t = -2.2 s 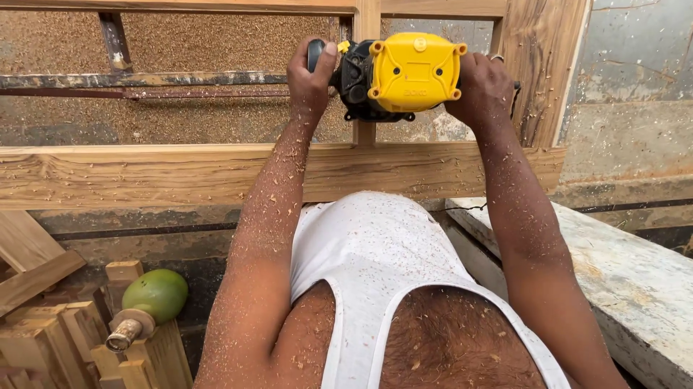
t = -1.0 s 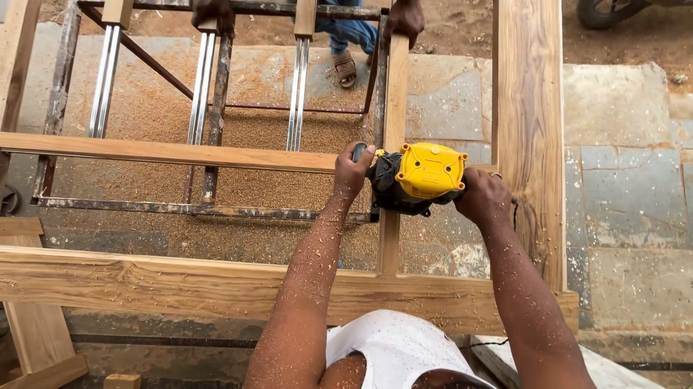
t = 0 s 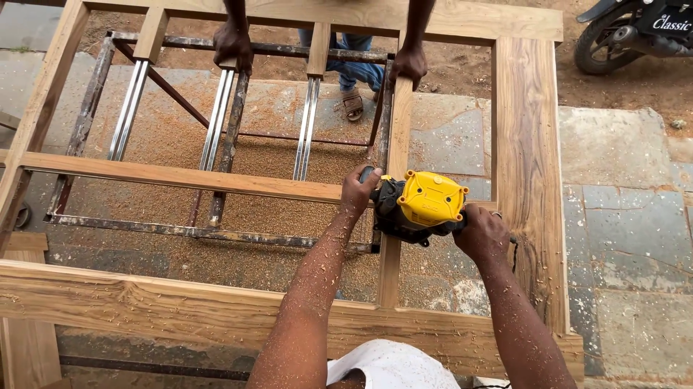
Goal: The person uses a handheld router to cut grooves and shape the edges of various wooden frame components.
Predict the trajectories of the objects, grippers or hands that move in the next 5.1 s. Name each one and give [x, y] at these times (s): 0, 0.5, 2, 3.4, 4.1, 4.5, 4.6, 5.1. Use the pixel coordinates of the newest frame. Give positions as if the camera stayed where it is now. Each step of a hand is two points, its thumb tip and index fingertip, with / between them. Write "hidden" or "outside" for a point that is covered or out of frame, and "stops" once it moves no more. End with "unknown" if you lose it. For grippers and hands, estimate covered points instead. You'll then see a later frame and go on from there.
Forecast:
yellow and black handheld router: [420, 206] [425, 204] [443, 196] [457, 198] [460, 191] [472, 219] [470, 230] [469, 238]
left hand: [379, 171]/[376, 175] [382, 169]/[378, 177] [403, 157]/[399, 164] [422, 154]/[416, 161] [425, 146]/[420, 152] [439, 173]/[437, 172] [438, 178]/[435, 177] [436, 189]/[435, 189]
right hand: [456, 216]/[468, 215] [457, 217]/[467, 211] [470, 214]/[483, 204] [472, 222]/[490, 212] [479, 217]/[493, 206] [497, 251]/[510, 241] [497, 258]/[509, 250] [492, 270]/[506, 261]

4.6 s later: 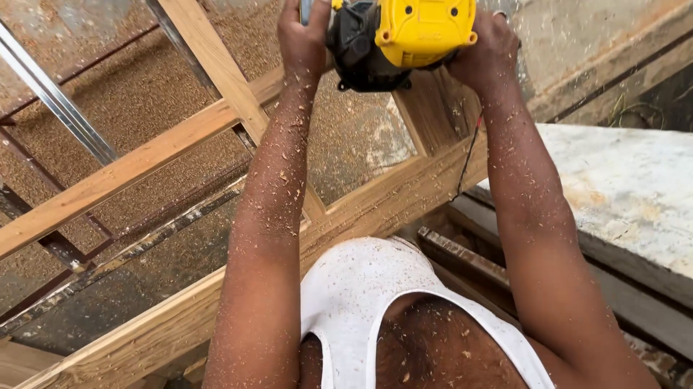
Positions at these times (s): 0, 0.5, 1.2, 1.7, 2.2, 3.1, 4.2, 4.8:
yellow and black handheld router: [403, 39] [407, 49] [390, 50] [399, 57] [408, 67] [411, 75] [416, 80] [413, 81]
left hand: [322, 3]/[318, 2] [330, 21]/[330, 21] [318, 24]/[314, 30] [332, 28]/[327, 38] [344, 33]/[336, 41] [350, 34]/[345, 40] [361, 43]/[353, 48] [361, 40]/[353, 49]
right hand: [449, 44]/[458, 25] [450, 62]/[459, 40] [421, 66]/[439, 31] [425, 78]/[439, 27] [430, 91]/[447, 42] [428, 99]/[440, 58] [424, 101]/[425, 59] [426, 108]/[421, 68]

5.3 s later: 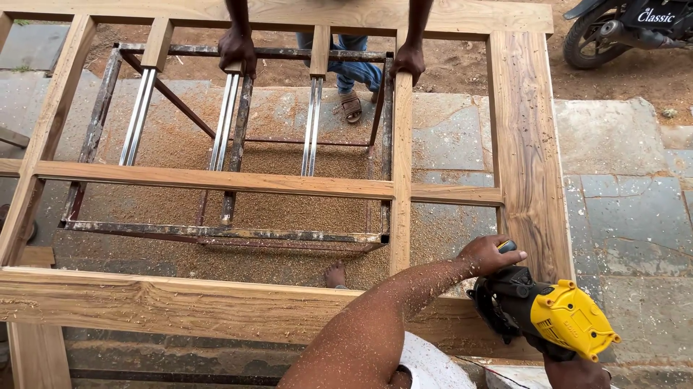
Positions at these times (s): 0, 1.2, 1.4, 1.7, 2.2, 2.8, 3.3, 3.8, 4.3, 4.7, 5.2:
yellow and black handheld router: [544, 313] [541, 308] [541, 306] [543, 306] [536, 300] [532, 302] stops
left hand: [523, 257]/[509, 255] [521, 250]/[509, 249] [520, 249]/[509, 247] [521, 250]/[509, 247] [518, 247]/[507, 247] stops
right hand: [540, 339]/[563, 307] [538, 338]/[572, 319] [539, 336]/[572, 319] [539, 338]/[573, 320] [537, 331]/[568, 326] [532, 330]/[561, 314] [530, 333]/[563, 309] [530, 331]/[562, 311] [531, 330]/[561, 306] [533, 329]/[546, 298] [529, 327]/[545, 296]

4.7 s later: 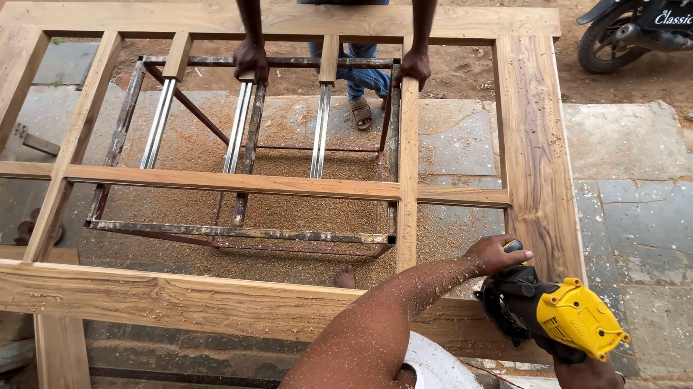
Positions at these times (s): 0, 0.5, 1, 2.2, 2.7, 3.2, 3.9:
yellow and black handheld router: [551, 314] [547, 313] [546, 311] [546, 309] [546, 307] [543, 293] [535, 275]
left hand: [529, 256]/[517, 254] [527, 255]/[514, 256] [527, 255]/[513, 256] [526, 253]/[512, 252] [528, 251]/[515, 248] [524, 238]/[514, 237] [515, 216]/[501, 207]
right hand: [550, 340]/[562, 308] [546, 338]/[561, 306] [547, 337]/[565, 306] [546, 337]/[556, 305] [544, 335]/[566, 305] [539, 324]/[567, 295] [535, 311]/[565, 320]

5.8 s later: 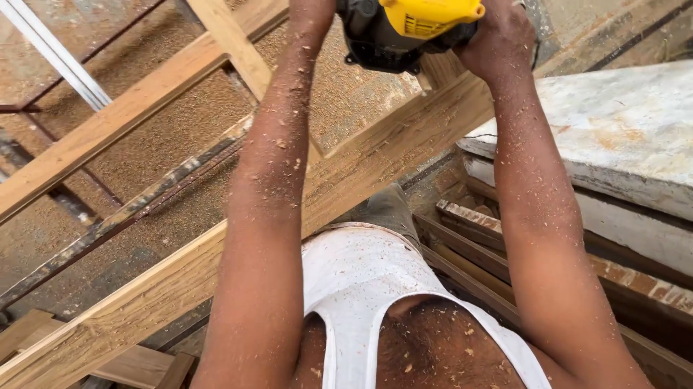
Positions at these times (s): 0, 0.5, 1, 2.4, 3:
yellow and black handheld router: [409, 24] [384, 16] [381, 15] [386, 13] [388, 16]
right hand: [460, 34]/[472, 7] [409, 49]/[428, 12] [405, 50]/[431, 16] [416, 44]/[439, 18] [417, 46]/[439, 18]

